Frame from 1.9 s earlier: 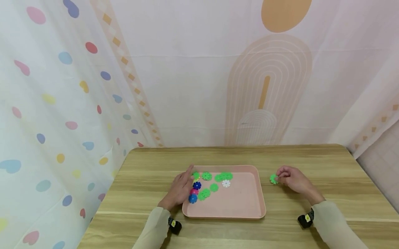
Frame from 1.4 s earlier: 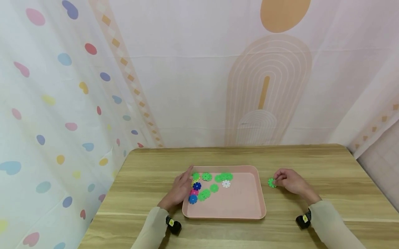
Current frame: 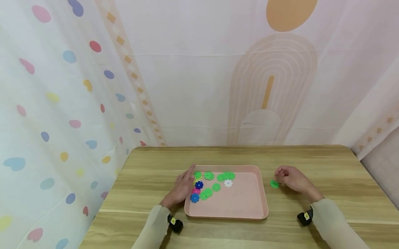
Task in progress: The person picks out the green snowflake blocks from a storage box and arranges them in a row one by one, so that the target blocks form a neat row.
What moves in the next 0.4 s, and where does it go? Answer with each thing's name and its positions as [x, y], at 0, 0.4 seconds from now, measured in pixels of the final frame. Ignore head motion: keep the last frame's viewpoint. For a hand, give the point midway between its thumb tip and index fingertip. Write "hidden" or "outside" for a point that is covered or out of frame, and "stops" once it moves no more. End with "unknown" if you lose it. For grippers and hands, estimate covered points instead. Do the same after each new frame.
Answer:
right hand: [264, 177] [252, 172]

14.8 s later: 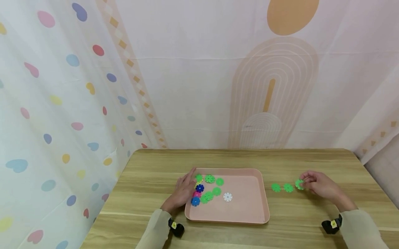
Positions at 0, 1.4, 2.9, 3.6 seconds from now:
right hand: [289, 182] [290, 186] [269, 172] [226, 174]

